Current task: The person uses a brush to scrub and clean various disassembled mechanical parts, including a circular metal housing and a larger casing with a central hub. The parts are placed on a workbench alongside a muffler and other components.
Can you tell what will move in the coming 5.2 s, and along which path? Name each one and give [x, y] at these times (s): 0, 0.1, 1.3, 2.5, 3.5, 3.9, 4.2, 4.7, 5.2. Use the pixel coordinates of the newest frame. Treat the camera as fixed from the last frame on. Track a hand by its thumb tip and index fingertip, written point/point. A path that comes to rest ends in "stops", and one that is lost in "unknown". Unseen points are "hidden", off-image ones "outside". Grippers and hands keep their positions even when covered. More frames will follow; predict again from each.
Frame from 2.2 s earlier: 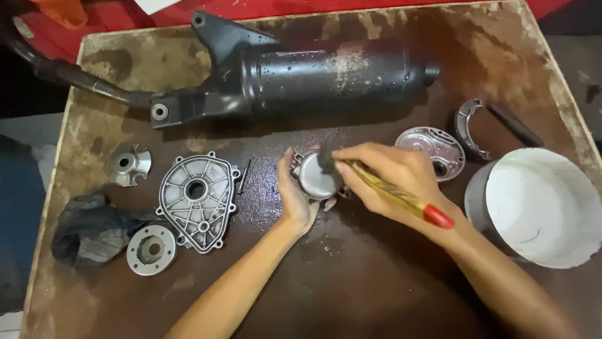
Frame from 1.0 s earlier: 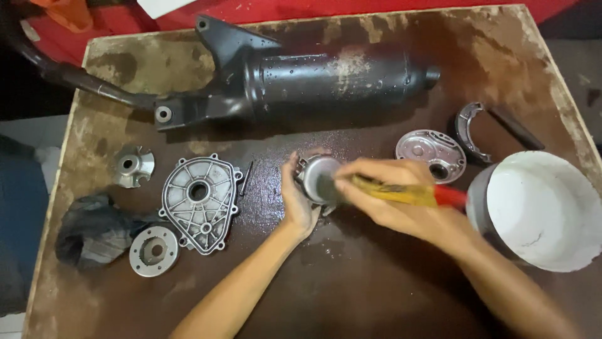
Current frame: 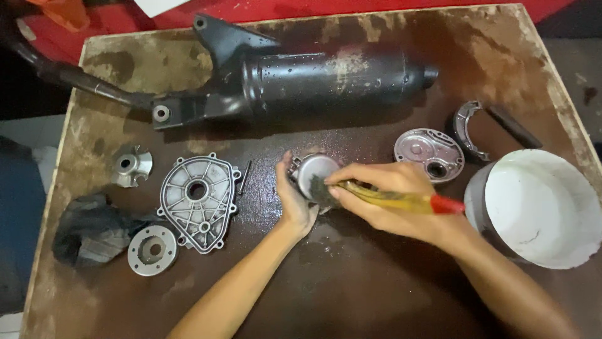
yellow paintbrush with red tip: [386, 199] [389, 190] [388, 194] [382, 203] [385, 205] [222, 256] [171, 273] [221, 249] [296, 227]
circular metal housing with lugs: [317, 178] [320, 179] [321, 177] [323, 176] [293, 191] [93, 321] outside [129, 316] [129, 316]
ribbed metal casing with central hub: [198, 202] [198, 202] [198, 202] [198, 202] [198, 202] [198, 202] [198, 202] [198, 202] [129, 239]
left hand: [282, 157]/[322, 152] [283, 158]/[324, 151] [285, 157]/[315, 149] [290, 151]/[336, 154] [308, 179]/[298, 165] [164, 250]/[163, 243] [133, 269]/[138, 267] [114, 244]/[90, 233] [143, 238]/[88, 231]
right hand: [337, 192]/[331, 179] [342, 182]/[341, 171] [337, 189]/[330, 177] [336, 187]/[335, 174] [335, 192]/[333, 184] [175, 271]/[179, 263] [134, 298]/[137, 289] [168, 271]/[170, 263] [249, 240]/[243, 227]

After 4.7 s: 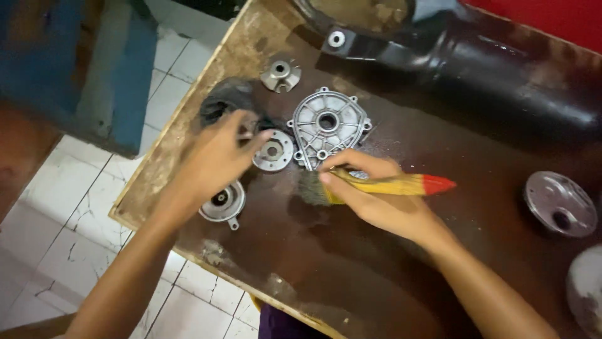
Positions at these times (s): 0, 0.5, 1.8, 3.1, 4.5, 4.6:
yellow paintbrush with red tip: [374, 186] [458, 205] outside [528, 215] [529, 205] [510, 220]
ribbed metal casing with central hub: [327, 129] [268, 137] [452, 142] [476, 146] [468, 141] [467, 143]
left hand: [270, 134]/[244, 115] [263, 143]/[219, 115] [429, 123]/[432, 130] [444, 113]/[462, 122] [435, 112]/[445, 119] [433, 115]/[439, 120]
right hand: [321, 179]/[319, 174] [404, 192]/[401, 178] outside [498, 178]/[501, 177] [499, 175]/[507, 172] [496, 183]/[504, 176]

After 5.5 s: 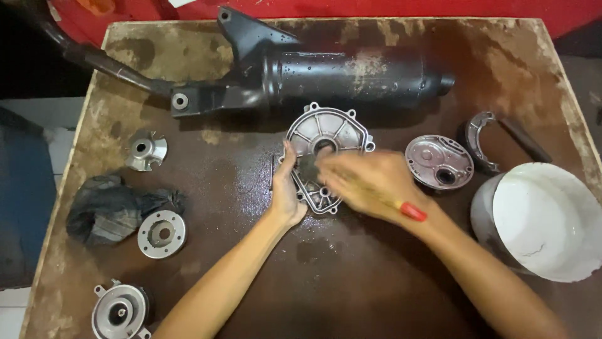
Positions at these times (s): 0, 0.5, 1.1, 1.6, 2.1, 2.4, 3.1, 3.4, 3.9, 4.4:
yellow paintbrush with red tip: [360, 188] [352, 183] [347, 165] [349, 191] [366, 199] [387, 204] [388, 189] [383, 201] [386, 191] [386, 183]
ribbed metal casing with central hub: [325, 157] [329, 160] [328, 161] [326, 157] [317, 153] [315, 154] [309, 151] stops
left hand: [287, 146]/[291, 140] [279, 144]/[311, 138] [276, 143]/[315, 139] [274, 145]/[304, 143] [269, 142]/[292, 136] [264, 143]/[289, 133] [262, 143]/[286, 131] stops
right hand: [324, 178]/[318, 162] [318, 165]/[313, 145] [310, 155]/[306, 136] [314, 179]/[306, 161] [337, 178]/[332, 162] [356, 180]/[354, 173] [360, 169]/[357, 162] [357, 173]/[358, 167] [359, 168]/[364, 162] [358, 165]/[365, 158]

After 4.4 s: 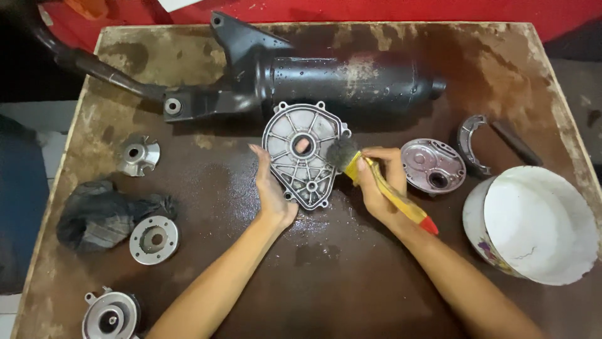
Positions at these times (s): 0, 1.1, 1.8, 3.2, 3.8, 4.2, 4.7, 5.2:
yellow paintbrush with red tip: [381, 187] [389, 184] [380, 198] [366, 196] [372, 187] [381, 176] [384, 172] [388, 175]
ribbed metal casing with central hub: [303, 154] [308, 155] [300, 156] [301, 155] [302, 156] [305, 158] [307, 160] [311, 163]
left hand: [255, 148]/[280, 138] [271, 147]/[290, 137] [262, 147]/[285, 136] [261, 145]/[285, 135] [264, 147]/[280, 137] [267, 148]/[290, 139] [267, 147]/[290, 142] [273, 153]/[288, 143]
right hand: [354, 170]/[360, 163] [362, 167]/[364, 161] [352, 177]/[358, 173] [343, 193]/[346, 167] [366, 171]/[376, 177] [361, 169]/[369, 174] [361, 172]/[371, 174] [357, 180]/[369, 179]

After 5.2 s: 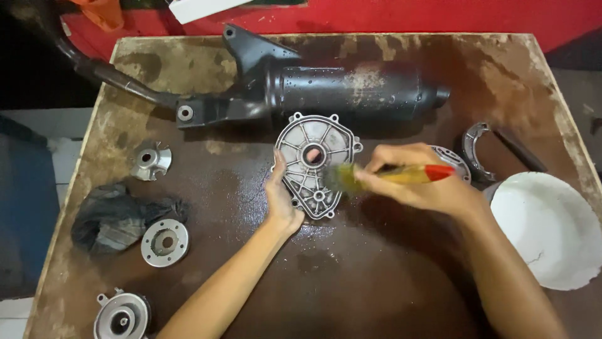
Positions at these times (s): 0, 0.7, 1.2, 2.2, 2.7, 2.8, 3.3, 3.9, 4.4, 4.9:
yellow paintbrush with red tip: [389, 175] [382, 173] [384, 180] [380, 179] [383, 175] [381, 188] [382, 175] [382, 175] [388, 179] [386, 196]
right hand: [359, 180]/[370, 179] [358, 178]/[370, 179] [356, 183]/[368, 182] [358, 177]/[368, 177] [360, 178]/[373, 183] [359, 184]/[374, 190] [357, 177]/[371, 177] [356, 178]/[370, 177] [361, 178]/[372, 179] [361, 195]/[368, 193]

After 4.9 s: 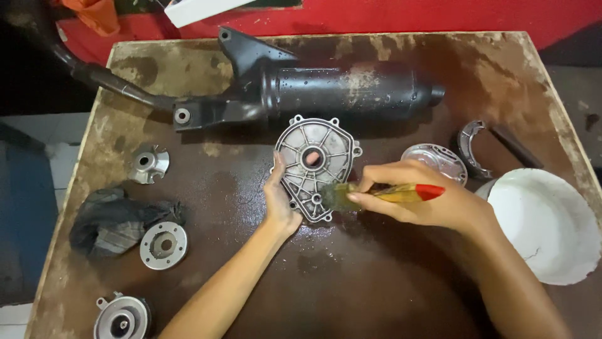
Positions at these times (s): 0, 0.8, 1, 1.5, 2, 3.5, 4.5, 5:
yellow paintbrush with red tip: [383, 194] [378, 183] [382, 179] [380, 195] [378, 187] [384, 190] [387, 174] [385, 191]
right hand: [359, 194]/[366, 191] [356, 190]/[372, 183] [358, 188]/[372, 183] [357, 197]/[364, 193] [355, 188]/[365, 179] [359, 190]/[370, 184] [362, 178]/[369, 169] [360, 193]/[365, 185]

